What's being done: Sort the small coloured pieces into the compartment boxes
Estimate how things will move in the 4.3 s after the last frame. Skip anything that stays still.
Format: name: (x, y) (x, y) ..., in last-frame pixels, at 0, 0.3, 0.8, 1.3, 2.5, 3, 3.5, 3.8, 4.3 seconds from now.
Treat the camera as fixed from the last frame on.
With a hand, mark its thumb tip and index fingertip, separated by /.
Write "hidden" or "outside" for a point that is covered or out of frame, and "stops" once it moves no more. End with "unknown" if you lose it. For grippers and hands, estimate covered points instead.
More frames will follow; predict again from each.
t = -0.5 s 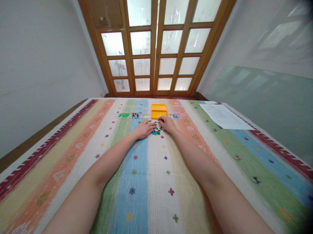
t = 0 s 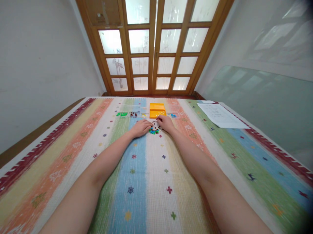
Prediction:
small green piece: hidden (150, 126) (149, 124) (147, 122) (120, 112) hidden hidden hidden hidden
small green piece: hidden hidden hidden hidden hidden hidden (148, 125) (147, 122) (138, 115)
left hand: (151, 128)/(154, 127) (148, 128)/(153, 128) (148, 126)/(151, 126) (146, 124)/(150, 125) (121, 114)/(120, 110) (146, 125)/(148, 124) (147, 127)/(149, 127) (146, 124)/(148, 124) (138, 118)/(139, 116)

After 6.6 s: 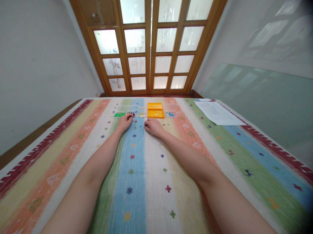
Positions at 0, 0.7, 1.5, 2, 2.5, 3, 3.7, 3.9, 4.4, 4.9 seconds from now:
small blue piece: (145, 125) (169, 111) hidden hidden hidden hidden hidden hidden hidden hidden
small blue piece: hidden hidden (141, 127) (142, 126) (153, 117) (170, 110) (169, 111) hidden hidden hidden
left hand: (132, 118)/(134, 118) (132, 119)/(134, 118) (132, 118)/(134, 118) (132, 118)/(135, 118) (132, 119)/(135, 118) (133, 119)/(135, 119) (133, 119)/(135, 119) (138, 122)/(140, 121) (146, 128)/(150, 128) (145, 127)/(147, 128)
right hand: (146, 126)/(145, 127) (170, 111)/(169, 110) (143, 129)/(140, 127) (143, 129)/(141, 130) (153, 118)/(151, 119) (172, 109)/(170, 110) (171, 110)/(169, 112) (169, 111)/(167, 112) (167, 112)/(165, 114) (166, 112)/(164, 114)

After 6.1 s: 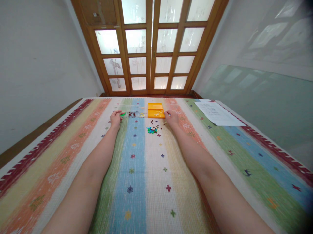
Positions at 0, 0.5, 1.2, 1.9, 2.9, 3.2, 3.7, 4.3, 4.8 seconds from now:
small blue piece: hidden hidden (147, 128) (173, 111) hidden hidden hidden hidden hidden
small blue piece: hidden hidden hidden hidden hidden (147, 127) (149, 126) (151, 121) (173, 111)
left hand: (120, 114)/(121, 112) (131, 117)/(133, 116) (137, 121)/(139, 121) (137, 121)/(140, 122) (138, 121)/(140, 122) (138, 121)/(140, 122) (138, 121)/(140, 122) (139, 122)/(141, 123) (144, 126)/(147, 124)
right hand: (166, 113)/(164, 115) (165, 113)/(163, 115) (147, 128)/(148, 128) (174, 111)/(173, 111) (151, 127)/(148, 127) (149, 126)/(147, 127) (150, 125)/(149, 126) (152, 123)/(151, 123) (174, 110)/(173, 110)

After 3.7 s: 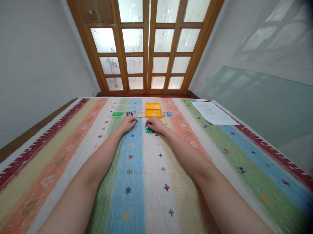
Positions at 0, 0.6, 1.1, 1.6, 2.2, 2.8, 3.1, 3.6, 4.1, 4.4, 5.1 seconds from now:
small blue piece: (146, 126) (149, 120) (171, 110) hidden hidden hidden hidden hidden hidden hidden hidden
small blue piece: hidden hidden hidden hidden (147, 123) (153, 116) (167, 110) (168, 112) hidden hidden hidden
left hand: (136, 121)/(137, 122) (137, 122)/(138, 123) (142, 126)/(145, 124) (143, 127)/(145, 128) (143, 123)/(144, 124) (144, 124)/(145, 123) (145, 127)/(148, 128) (144, 129)/(147, 129) (144, 127)/(145, 128) (140, 123)/(141, 123) (132, 117)/(133, 115)
right hand: (148, 125)/(147, 126) (150, 122)/(149, 123) (171, 110)/(171, 109) (157, 116)/(155, 115) (147, 124)/(146, 124) (153, 117)/(153, 118) (168, 110)/(167, 111) (170, 112)/(169, 113) (166, 113)/(165, 113) (161, 113)/(160, 114) (157, 115)/(156, 116)

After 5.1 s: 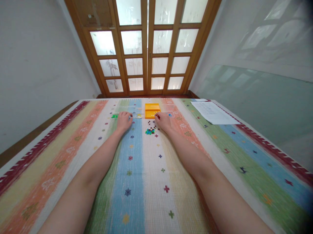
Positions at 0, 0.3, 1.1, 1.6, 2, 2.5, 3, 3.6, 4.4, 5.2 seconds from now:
small dark bead: hidden hidden hidden hidden (148, 126) (148, 126) (133, 115) hidden hidden hidden
small dark bead: hidden hidden hidden hidden hidden hidden hidden hidden (150, 127) (141, 119)
left hand: (132, 118)/(133, 116) (148, 126)/(152, 123) (144, 126)/(147, 125) (144, 127)/(147, 125) (146, 129)/(150, 127) (147, 129)/(150, 128) (134, 118)/(137, 115) (145, 127)/(149, 124) (149, 130)/(154, 130) (142, 123)/(145, 121)
right hand: (156, 116)/(155, 117) (157, 116)/(156, 116) (154, 120)/(152, 121) (152, 121)/(149, 121) (152, 121)/(149, 121) (152, 121)/(149, 121) (152, 121)/(149, 121) (152, 121)/(149, 120) stops

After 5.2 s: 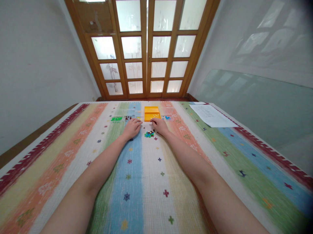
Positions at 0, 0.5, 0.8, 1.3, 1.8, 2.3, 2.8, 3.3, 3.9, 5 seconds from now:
small dark bead: (141, 122) (133, 118) hidden hidden hidden hidden hidden hidden hidden hidden
small dark bead: (144, 128) (144, 128) (144, 128) (145, 128) (145, 128) (146, 128) (146, 129) (145, 124) (133, 118) hidden
left hand: (141, 126)/(144, 124) (134, 124)/(136, 118) (140, 128)/(142, 126) (143, 131)/(147, 131) (144, 130)/(147, 131) (144, 130)/(148, 130) (145, 131)/(149, 131) (144, 129)/(149, 127) (134, 123)/(137, 118) (161, 135)/(160, 131)
right hand: (153, 123)/(150, 122) (153, 123)/(150, 122) (153, 123)/(150, 122) (153, 123)/(150, 122) (153, 123)/(149, 122) (153, 123)/(150, 123) (153, 123)/(149, 123) (152, 123)/(149, 122) (153, 123)/(149, 122) (164, 116)/(161, 115)

